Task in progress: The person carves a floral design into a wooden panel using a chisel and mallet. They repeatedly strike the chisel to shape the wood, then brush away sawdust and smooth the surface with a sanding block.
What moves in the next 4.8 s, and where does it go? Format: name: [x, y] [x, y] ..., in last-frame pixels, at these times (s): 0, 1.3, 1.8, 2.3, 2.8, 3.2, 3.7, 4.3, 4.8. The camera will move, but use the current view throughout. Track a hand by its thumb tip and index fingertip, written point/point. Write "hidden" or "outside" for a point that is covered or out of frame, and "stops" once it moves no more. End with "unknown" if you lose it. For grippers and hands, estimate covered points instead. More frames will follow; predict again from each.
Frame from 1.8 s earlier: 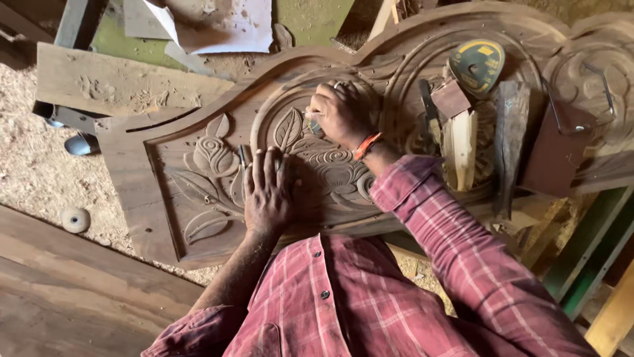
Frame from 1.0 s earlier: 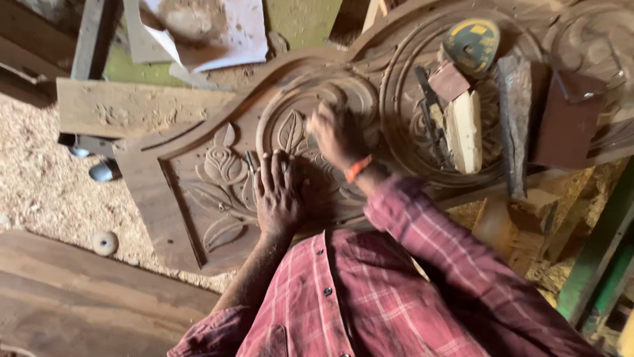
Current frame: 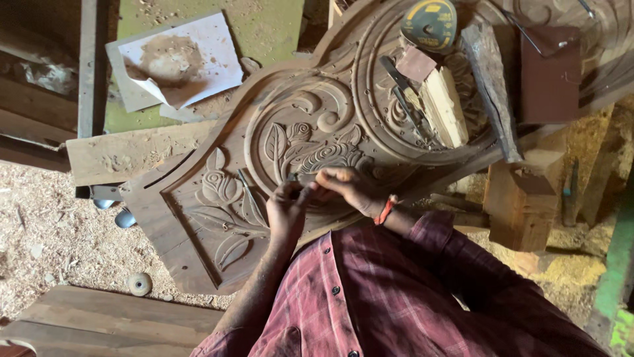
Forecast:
small dark folded sandpaper: [308, 182] [295, 118] [296, 131] [305, 140] [317, 125] [316, 130] [304, 139] [315, 115] [344, 172]
left hand: [314, 185]/[310, 190] [324, 180]/[292, 151] [322, 180]/[293, 153] [324, 178]/[293, 150] [321, 175]/[290, 150] [320, 176]/[290, 152] [322, 182]/[293, 158] [324, 178]/[293, 154] [340, 181]/[336, 161]
right hand: [321, 178]/[314, 185] [293, 121]/[304, 124] [292, 125]/[302, 128] [314, 136]/[305, 131] [313, 129]/[313, 118] [308, 131]/[311, 123] [307, 142]/[307, 134] [302, 119]/[307, 117] [352, 167]/[346, 171]

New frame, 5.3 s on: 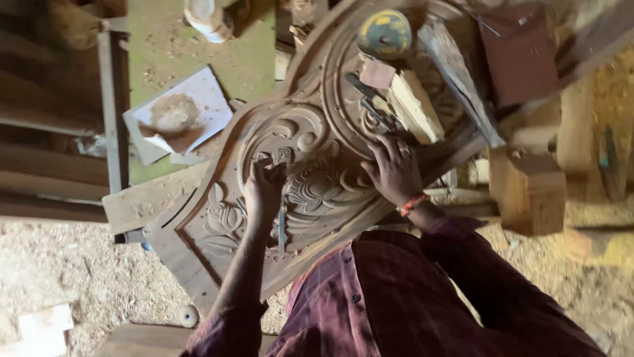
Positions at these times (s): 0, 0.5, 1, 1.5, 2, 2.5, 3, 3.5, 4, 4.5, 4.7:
small dark folded sandpaper: [269, 166] [270, 152] [266, 148] [280, 135] [270, 139] [263, 145] [271, 134] [263, 143] [267, 181] [272, 221] [272, 221]
pinkish square sandpaper piece: [377, 74] [377, 74] [377, 74] [377, 74] [377, 74] [377, 74] [377, 74] [377, 74] [377, 74] [360, 66] [352, 79]
left hand: [283, 167]/[273, 161] [285, 150]/[273, 151] [280, 149]/[275, 145] [290, 139]/[280, 138] [278, 144]/[269, 135] [277, 146]/[266, 142] [278, 138]/[270, 132] [267, 141]/[261, 144] [276, 177]/[272, 162] [261, 217]/[239, 206] [220, 212]/[199, 212]
right hand: [365, 161]/[370, 139] [362, 155]/[371, 136] [363, 152]/[373, 133] [362, 153]/[372, 136] [360, 152]/[373, 135] [361, 151]/[372, 133] [360, 152]/[371, 134] [363, 146]/[374, 129] [367, 147]/[376, 131] [359, 73]/[367, 49] [343, 86]/[349, 75]

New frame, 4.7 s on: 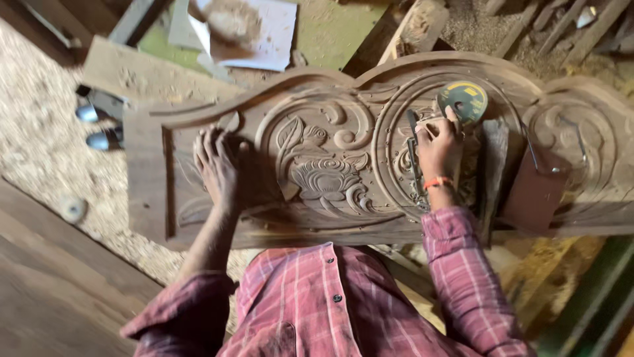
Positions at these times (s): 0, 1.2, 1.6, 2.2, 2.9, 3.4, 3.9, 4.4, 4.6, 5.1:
pinkish square sandpaper piece: [428, 127] [311, 130] [298, 127] [346, 124] [319, 135] [314, 135] [321, 139] [315, 126] [326, 125] [329, 123]
right hand: [419, 127]/[432, 123] [326, 150]/[307, 138] [316, 158]/[307, 139] [351, 112]/[346, 111] [311, 141]/[318, 133] [304, 140]/[318, 137] [308, 132]/[325, 132] [310, 129]/[327, 130] [315, 123]/[333, 125] [317, 126]/[333, 131]

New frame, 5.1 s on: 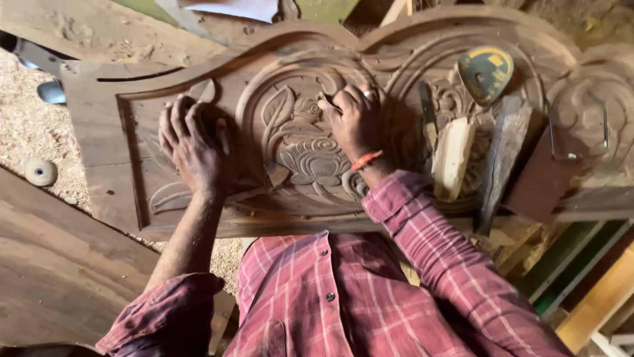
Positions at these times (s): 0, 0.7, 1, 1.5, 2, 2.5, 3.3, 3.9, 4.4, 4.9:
pinkish square sandpaper piece: [328, 100] [323, 95] [311, 103] [313, 87] [312, 103] [327, 83] [328, 89] [330, 103] [305, 99] [310, 99]
left hand: [218, 124]/[193, 105] [216, 119]/[190, 101] [215, 115]/[190, 96] [222, 118]/[196, 92] [234, 115]/[208, 85] [233, 121]/[210, 90] [234, 126]/[214, 92] [240, 126]/[221, 91] stops
right hand: [314, 102]/[332, 108] [300, 91]/[313, 89] [296, 93]/[314, 96] [305, 89]/[319, 100] [311, 85]/[322, 98] [316, 81]/[328, 96] [318, 87]/[327, 104] [322, 111]/[333, 113] [302, 99]/[310, 100] [303, 95]/[320, 94]

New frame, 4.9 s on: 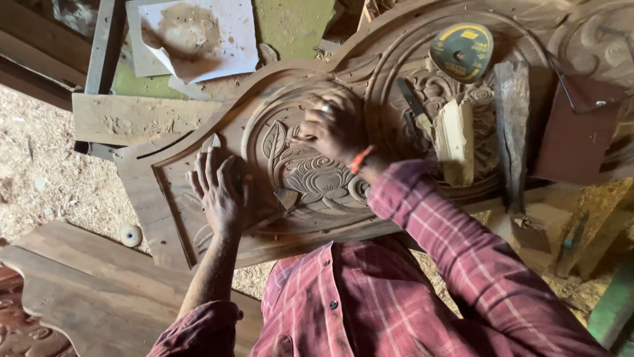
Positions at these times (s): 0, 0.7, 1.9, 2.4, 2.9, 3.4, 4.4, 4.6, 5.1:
pinkish square sandpaper piece: [301, 136] [299, 122] [291, 151] [420, 185] [426, 219] [314, 127] [308, 130] [308, 127] [309, 147]
left hand: [249, 174]/[230, 153] [250, 172]/[231, 153] [244, 175]/[223, 156] [301, 183]/[274, 144] [324, 222]/[324, 181] [263, 227]/[250, 196] [254, 231]/[242, 201] stops
right hand: [294, 134]/[309, 129] [292, 125]/[306, 122] [280, 152]/[291, 148] [418, 182]/[423, 169] [421, 223]/[426, 209] [316, 143]/[306, 122] [313, 148]/[301, 130] [315, 145]/[302, 126] [314, 163]/[302, 140]

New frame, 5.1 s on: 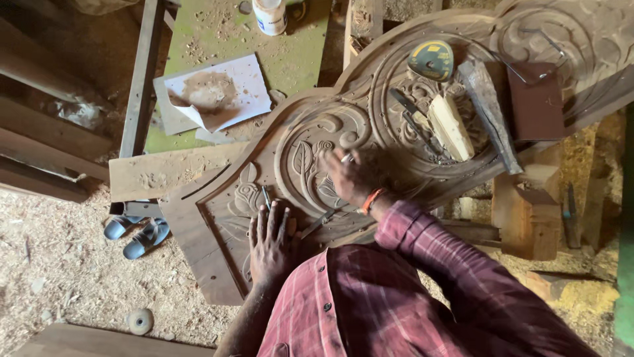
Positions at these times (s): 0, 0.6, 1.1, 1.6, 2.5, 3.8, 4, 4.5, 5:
pinkish square sandpaper piece: [330, 157] [333, 156] [325, 161] [325, 148] [323, 144] [332, 153] [327, 155] [320, 147] [407, 138]
right hand: [336, 169]/[323, 152] [345, 159]/[332, 146] [329, 162]/[321, 157] [329, 156]/[322, 147] [320, 154]/[316, 154] [335, 167]/[325, 156] [335, 167]/[328, 156] [325, 152]/[323, 148] [419, 137]/[414, 127]

